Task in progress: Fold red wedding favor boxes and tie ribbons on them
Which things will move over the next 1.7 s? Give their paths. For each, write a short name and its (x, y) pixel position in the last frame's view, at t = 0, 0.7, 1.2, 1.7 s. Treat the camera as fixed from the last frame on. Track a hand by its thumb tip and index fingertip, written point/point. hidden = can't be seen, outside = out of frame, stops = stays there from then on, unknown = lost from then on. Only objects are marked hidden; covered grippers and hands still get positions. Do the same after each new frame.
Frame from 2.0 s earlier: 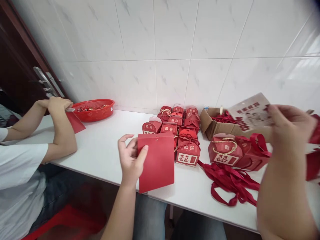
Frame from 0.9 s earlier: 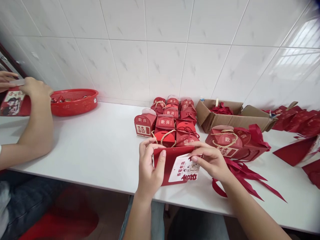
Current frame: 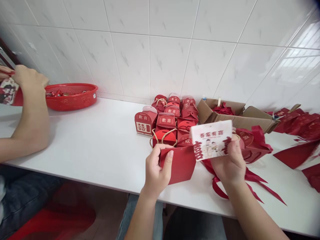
red folded favor box: (178, 165) (183, 170) stops
white card with wedding couple print: (212, 141) (185, 164) stops
left hand: (171, 152)/(172, 151) (172, 155)/(177, 148) (177, 156)/(178, 150) (178, 157)/(184, 152)
right hand: (230, 141)/(227, 141) (196, 155)/(193, 147) (193, 158)/(189, 152) (193, 157)/(189, 152)

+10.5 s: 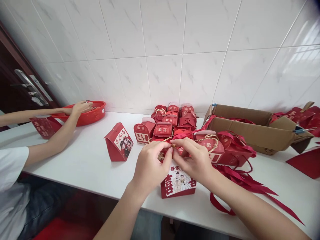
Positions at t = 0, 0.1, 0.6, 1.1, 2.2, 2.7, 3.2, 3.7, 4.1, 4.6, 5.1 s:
white card with wedding couple print: (178, 180) (178, 180) (178, 180) (180, 173) (181, 176) (181, 176) (181, 176) (180, 177) (180, 175) (177, 175) (175, 179)
gold ribbon: (170, 142) (170, 142) (168, 142) (180, 155) (180, 161) (180, 160) (179, 161) (187, 169) (193, 175) (201, 182) (216, 203)
left hand: (170, 149)/(172, 150) (169, 149)/(172, 150) (169, 151)/(172, 150) (175, 161)/(170, 165) (175, 165)/(171, 168) (175, 165)/(171, 168) (175, 165)/(171, 168) (174, 165)/(169, 161) (173, 164)/(162, 156) (198, 183)/(204, 186) (205, 190)/(213, 190)
right hand: (176, 150)/(171, 145) (176, 149)/(171, 145) (178, 150)/(171, 143) (185, 152)/(178, 153) (182, 159)/(178, 161) (182, 158)/(178, 161) (181, 159)/(175, 163) (187, 165)/(173, 160) (185, 164)/(172, 159) (186, 164)/(175, 161) (184, 172)/(178, 170)

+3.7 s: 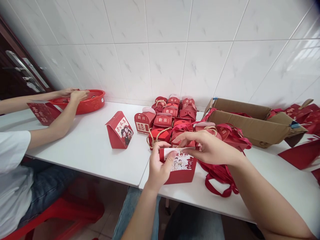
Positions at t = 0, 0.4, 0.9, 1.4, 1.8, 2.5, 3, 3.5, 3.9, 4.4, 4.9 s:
red folded favor box: (179, 167) (179, 165) (175, 165) (174, 167) (172, 169) (169, 165) (170, 163) (178, 166) (182, 163) stops
white card with wedding couple print: (179, 160) (179, 158) (176, 158) (174, 162) (172, 163) (167, 158) (169, 154) (179, 160) (183, 155) stops
gold ribbon: (185, 154) (191, 160) (198, 167) (211, 182) (200, 175) (190, 164) (191, 156) (181, 148) (189, 144) (194, 143) (193, 144)
left hand: (173, 150)/(169, 148) (172, 150)/(162, 142) (195, 167)/(201, 170) (202, 172)/(209, 172) (199, 171)/(201, 173) (193, 161)/(194, 169) (197, 156)/(194, 169) (174, 149)/(179, 157) (180, 153)/(180, 151) (182, 148)/(184, 146) (182, 149)/(181, 148)
right hand: (186, 151)/(173, 145) (184, 149)/(172, 145) (185, 150)/(174, 146) (183, 156)/(177, 155) (178, 158)/(175, 155) (216, 194)/(177, 146) (180, 159)/(181, 135) (182, 150)/(186, 137) (188, 147)/(191, 138) (188, 149)/(192, 140) (187, 149)/(191, 142)

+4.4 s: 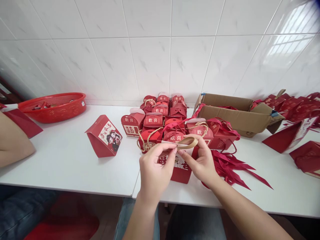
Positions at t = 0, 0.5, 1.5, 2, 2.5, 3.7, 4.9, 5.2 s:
red folded favor box: (177, 166) (177, 166) (178, 167) (181, 173) (182, 184) (158, 176) (161, 175) (163, 175)
white card with wedding couple print: (177, 159) (177, 159) (178, 160) (180, 164) (172, 168) (156, 170) (161, 168) (163, 169)
gold ribbon: (186, 143) (186, 144) (187, 146) (191, 144) (167, 138) (161, 148) (164, 144) (163, 149)
left hand: (174, 150)/(177, 148) (175, 152)/(174, 150) (173, 152)/(177, 149) (176, 153)/(179, 151) (159, 149)/(159, 150) (150, 153)/(143, 151) (165, 160)/(158, 150) (167, 159)/(159, 153)
right hand: (180, 150)/(185, 140) (180, 151)/(183, 142) (180, 151)/(183, 144) (184, 150)/(189, 145) (166, 149)/(165, 140) (153, 159)/(156, 149) (159, 151)/(161, 153) (158, 155)/(158, 156)

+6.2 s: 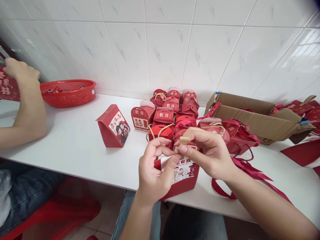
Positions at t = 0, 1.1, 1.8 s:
left hand: (177, 155)/(170, 143) (184, 159)/(173, 142) (181, 158)/(173, 139)
right hand: (179, 147)/(181, 152) (180, 146)/(182, 153) (183, 155)/(177, 150)

